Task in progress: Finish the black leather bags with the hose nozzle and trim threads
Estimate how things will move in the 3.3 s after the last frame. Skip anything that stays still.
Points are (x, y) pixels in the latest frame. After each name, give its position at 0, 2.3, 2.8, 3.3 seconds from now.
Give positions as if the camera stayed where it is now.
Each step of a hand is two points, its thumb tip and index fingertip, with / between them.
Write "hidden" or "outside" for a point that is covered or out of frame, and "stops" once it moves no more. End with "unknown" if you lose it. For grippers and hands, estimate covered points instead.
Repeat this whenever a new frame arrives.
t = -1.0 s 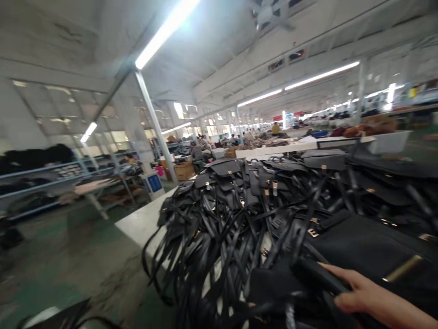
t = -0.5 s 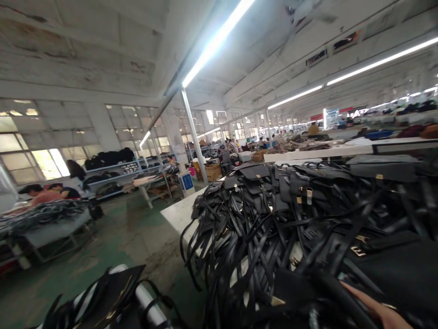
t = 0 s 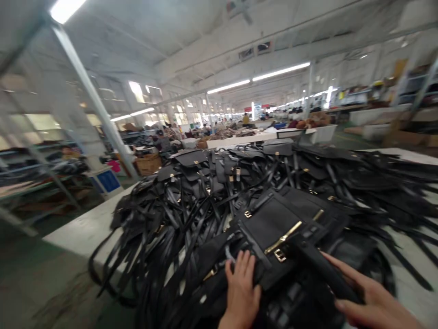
black leather bag with stitched pocket: (270, 294) (205, 273) (260, 283) (264, 271)
left hand: (262, 286)/(261, 259) (220, 216)/(223, 213) (250, 307)/(249, 285) (253, 299)/(253, 290)

